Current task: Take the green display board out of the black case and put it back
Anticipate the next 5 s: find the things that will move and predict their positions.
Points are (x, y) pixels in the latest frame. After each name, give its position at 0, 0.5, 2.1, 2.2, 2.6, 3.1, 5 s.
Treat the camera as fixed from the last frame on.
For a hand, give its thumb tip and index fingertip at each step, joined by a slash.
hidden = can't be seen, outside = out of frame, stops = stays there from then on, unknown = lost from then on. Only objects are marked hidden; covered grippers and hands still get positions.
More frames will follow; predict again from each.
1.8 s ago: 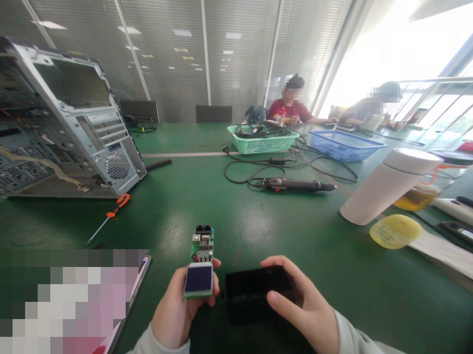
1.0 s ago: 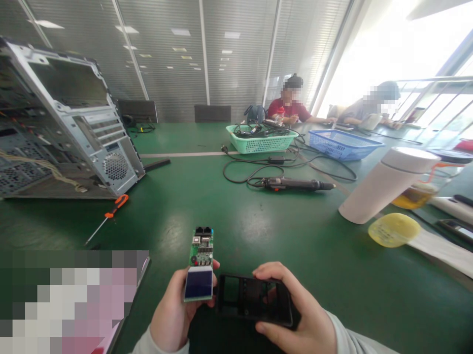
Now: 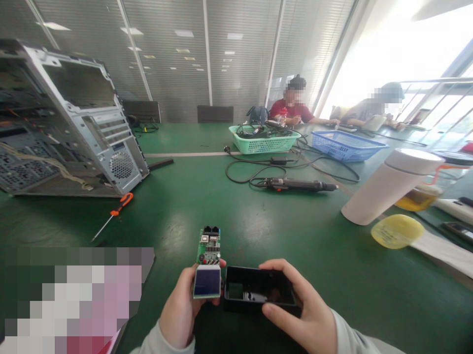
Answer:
green circuit board with display: (208, 264) (208, 263) (213, 265) (213, 264) (210, 262) (210, 262) (222, 275)
black plastic case: (261, 290) (262, 289) (262, 292) (262, 293) (266, 281) (286, 280) (436, 295)
left hand: (209, 266)/(223, 271) (210, 266)/(222, 270) (211, 268)/(223, 265) (211, 267)/(223, 266) (211, 263)/(224, 265) (201, 262)/(224, 265) (215, 276)/(224, 275)
right hand: (264, 303)/(261, 271) (262, 303)/(261, 271) (262, 301)/(260, 271) (262, 300)/(260, 271) (267, 284)/(268, 265) (288, 252)/(258, 264) (368, 278)/(371, 248)

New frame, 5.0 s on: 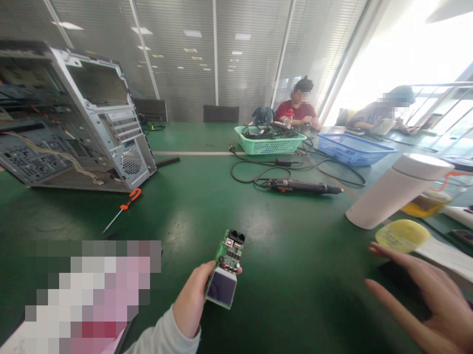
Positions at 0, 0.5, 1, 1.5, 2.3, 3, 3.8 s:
green circuit board with display: (227, 269) (241, 292) (250, 293) (260, 281) (262, 297) (265, 289) (296, 292)
left hand: (219, 270)/(229, 270) (224, 288)/(229, 280) (250, 302)/(250, 292) (243, 301)/(247, 270) (244, 305)/(257, 281) (243, 299)/(250, 272) (237, 278)/(246, 293)
right hand: (371, 279)/(375, 251) (262, 275)/(253, 265) (268, 301)/(256, 263) (274, 296)/(275, 275) (261, 311)/(261, 282) (263, 306)/(261, 277) (296, 294)/(292, 285)

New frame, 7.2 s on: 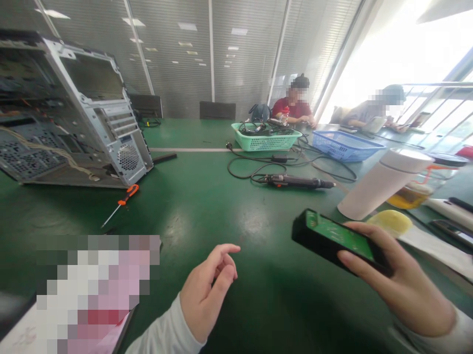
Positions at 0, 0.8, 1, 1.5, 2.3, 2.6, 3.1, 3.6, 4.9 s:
green circuit board with display: hidden (253, 272) (257, 266) (258, 261) (238, 289) (247, 279) (261, 265) (262, 272) (231, 259)
black plastic case: hidden (260, 261) (265, 261) (267, 273) (257, 284) (264, 268) (269, 259) (270, 263) (271, 275)
left hand: (230, 263)/(240, 257) (230, 283)/(236, 256) (237, 282)/(240, 252) (255, 323)/(242, 259) (228, 261)/(235, 282) (233, 263)/(242, 259) (240, 283)/(241, 254) (241, 281)/(241, 270) (211, 250)/(217, 251)

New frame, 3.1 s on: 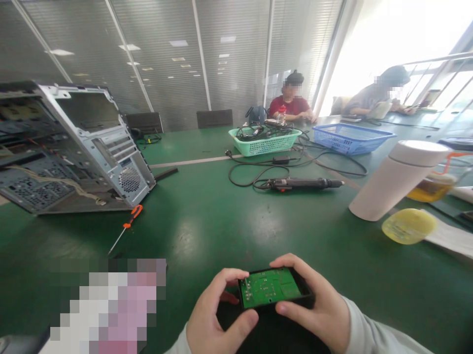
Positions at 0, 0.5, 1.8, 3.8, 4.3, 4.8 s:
green circuit board with display: (271, 288) (271, 297) (239, 280) (219, 266) (223, 268) (217, 269)
black plastic case: (275, 290) (278, 301) (283, 314) hidden (423, 280) (423, 280)
left hand: (250, 310)/(248, 278) (250, 309)/(248, 296) (217, 273)/(224, 272) (209, 258)/(227, 274) (213, 262)/(229, 281) (210, 262)/(231, 282)
right hand: (273, 301)/(271, 269) (276, 312)/(271, 282) (285, 282)/(275, 266) unknown

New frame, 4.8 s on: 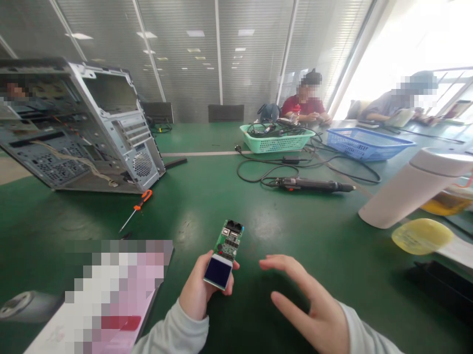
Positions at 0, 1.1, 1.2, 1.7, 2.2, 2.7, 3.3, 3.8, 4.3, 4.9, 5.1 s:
green circuit board with display: (224, 255) (244, 255) (244, 253) (261, 276) (265, 292) (269, 305) (274, 306) stops
left hand: (218, 247)/(236, 269) (241, 260)/(245, 259) (240, 260)/(242, 255) (255, 293)/(250, 273) (264, 307)/(258, 282) (277, 334)/(261, 291) (265, 324)/(265, 289) (263, 323)/(259, 291) (265, 325)/(257, 297) (266, 324)/(260, 296) (272, 324)/(260, 294)
right hand: (275, 289)/(263, 265) (277, 285)/(267, 280) (277, 284)/(268, 280) (285, 282)/(283, 248) (274, 308)/(273, 269) (269, 337)/(274, 298) (274, 327)/(270, 292) (278, 324)/(267, 286) (273, 327)/(264, 291) (270, 324)/(263, 292) (278, 321)/(263, 292)

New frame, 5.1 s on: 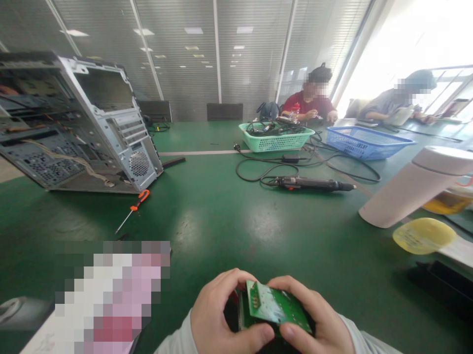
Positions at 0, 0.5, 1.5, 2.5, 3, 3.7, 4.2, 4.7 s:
green circuit board with display: (276, 308) (284, 305) (285, 311) (285, 310) (284, 306) (272, 306) (277, 308) (279, 305)
left hand: (272, 330)/(260, 297) (271, 339)/(261, 282) (257, 296)/(260, 279) (253, 288)/(261, 279) (252, 286)/(259, 277) (248, 279)/(263, 282) (251, 285)/(258, 291) (251, 292)/(255, 300)
right hand: (280, 328)/(264, 296) (292, 276)/(272, 282) (278, 281)/(271, 343) (276, 278)/(267, 328) (280, 274)/(268, 321) (281, 326)/(277, 302) (283, 310)/(278, 303) (283, 294)/(274, 298)

